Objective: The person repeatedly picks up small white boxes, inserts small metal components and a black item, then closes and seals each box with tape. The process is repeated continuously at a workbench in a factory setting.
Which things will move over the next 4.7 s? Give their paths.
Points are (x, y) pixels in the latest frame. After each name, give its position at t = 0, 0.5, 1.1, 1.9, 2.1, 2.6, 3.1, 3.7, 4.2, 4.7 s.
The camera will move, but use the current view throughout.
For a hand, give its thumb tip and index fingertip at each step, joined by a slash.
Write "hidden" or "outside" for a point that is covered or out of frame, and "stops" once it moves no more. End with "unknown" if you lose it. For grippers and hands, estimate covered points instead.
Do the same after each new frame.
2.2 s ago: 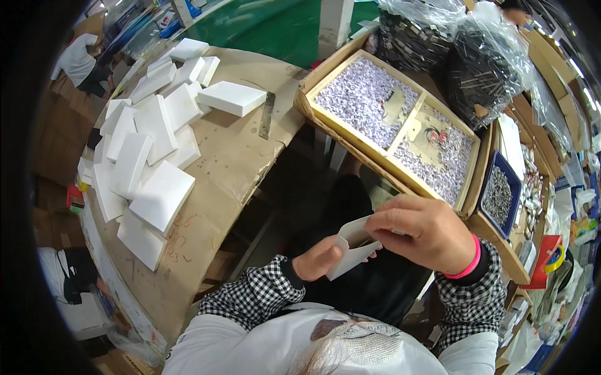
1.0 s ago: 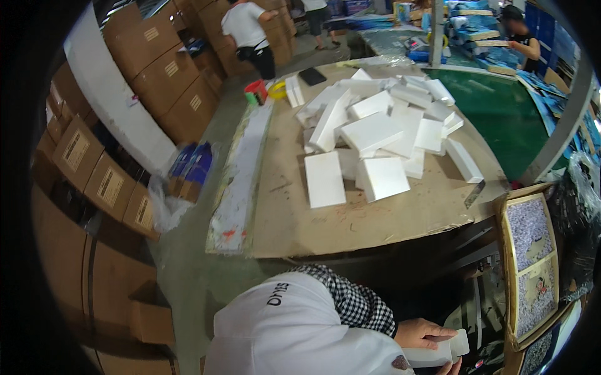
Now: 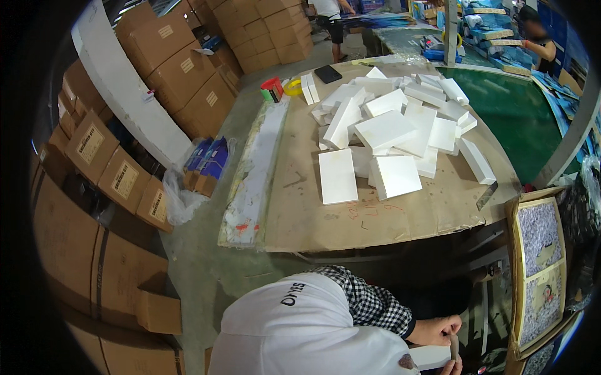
small white cardboard box: (432, 357) (427, 365) (427, 364) outside outside (417, 372) (413, 366) (417, 367) (415, 354) (444, 350)
thin white strip: hidden hidden hidden hidden hidden hidden hidden (432, 370) outside hidden
left hand: (451, 341)/(453, 338) (447, 357)/(447, 356) (434, 369)/(453, 351) outside/(444, 366) outside/(438, 371) outside/(433, 363) (404, 370)/(426, 361) (418, 366)/(428, 364) (428, 345)/(434, 344) (455, 336)/(463, 333)
right hand: (450, 363)/(452, 358) (445, 372)/(447, 366) (440, 366)/(446, 359) outside outside outside outside/(427, 374) outside/(427, 373) outside unknown

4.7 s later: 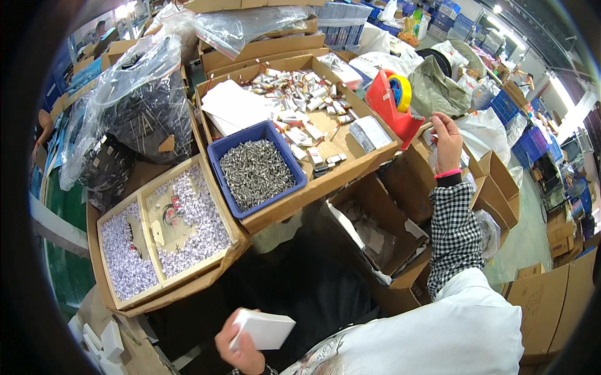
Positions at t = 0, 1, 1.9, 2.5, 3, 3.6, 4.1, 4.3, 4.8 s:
small white cardboard box: (263, 331) (224, 345) (297, 330) (300, 316) (302, 318) (278, 338) (272, 342) stops
left hand: (243, 332)/(236, 320) (181, 358)/(171, 337) (307, 328)/(276, 307) (306, 328)/(279, 298) (303, 337)/(283, 304) (297, 346)/(257, 325) (299, 347)/(250, 328) (300, 350)/(251, 327) (297, 345)/(248, 331)
right hand: (436, 118)/(433, 113) (415, 150)/(410, 144) (305, 317)/(294, 310) (305, 308)/(294, 302) (311, 305)/(295, 299) (294, 337)/(275, 327) (290, 337)/(270, 328) (288, 335)/(268, 327) (283, 340)/(266, 334)

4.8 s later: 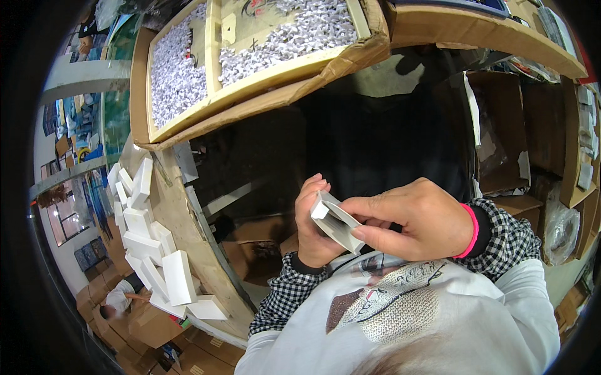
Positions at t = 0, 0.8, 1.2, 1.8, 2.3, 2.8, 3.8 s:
small white cardboard box: (337, 222) (323, 208) (325, 182) (316, 205) (311, 195) (317, 207) (327, 216)
left hand: (365, 228)/(317, 190) (297, 222)/(306, 167) (321, 206)/(300, 180) (314, 231)/(290, 212) (291, 218)/(292, 206) (276, 217)/(292, 210) (329, 239)/(304, 202)
right hand: (365, 233)/(346, 213) (353, 209)/(339, 204) (361, 146)/(348, 139) (339, 162)/(334, 161) (336, 162)/(325, 165) (337, 166)/(326, 172) (331, 185)/(321, 188)

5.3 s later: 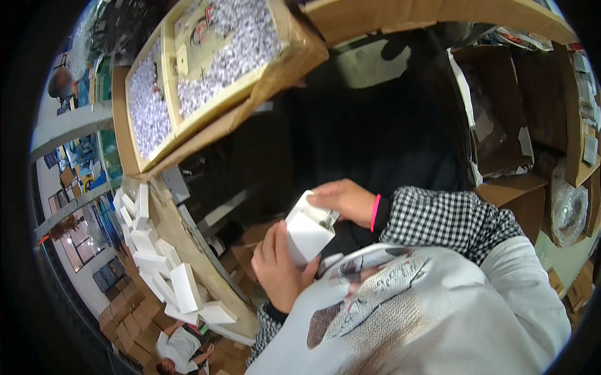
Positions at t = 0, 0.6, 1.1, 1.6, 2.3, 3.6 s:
small white cardboard box: (308, 232) (310, 236) (311, 235) (307, 249) (305, 248) (288, 236)
left hand: (311, 259)/(280, 224) (313, 265)/(284, 227) (313, 259)/(284, 232) (320, 255)/(284, 239) (322, 254)/(281, 239) (319, 232)/(263, 231)
right hand: (308, 197)/(302, 205) (309, 199)/(305, 207) (309, 211)/(307, 215) (308, 238)/(303, 237) (314, 246)/(307, 230) (328, 250)/(310, 245)

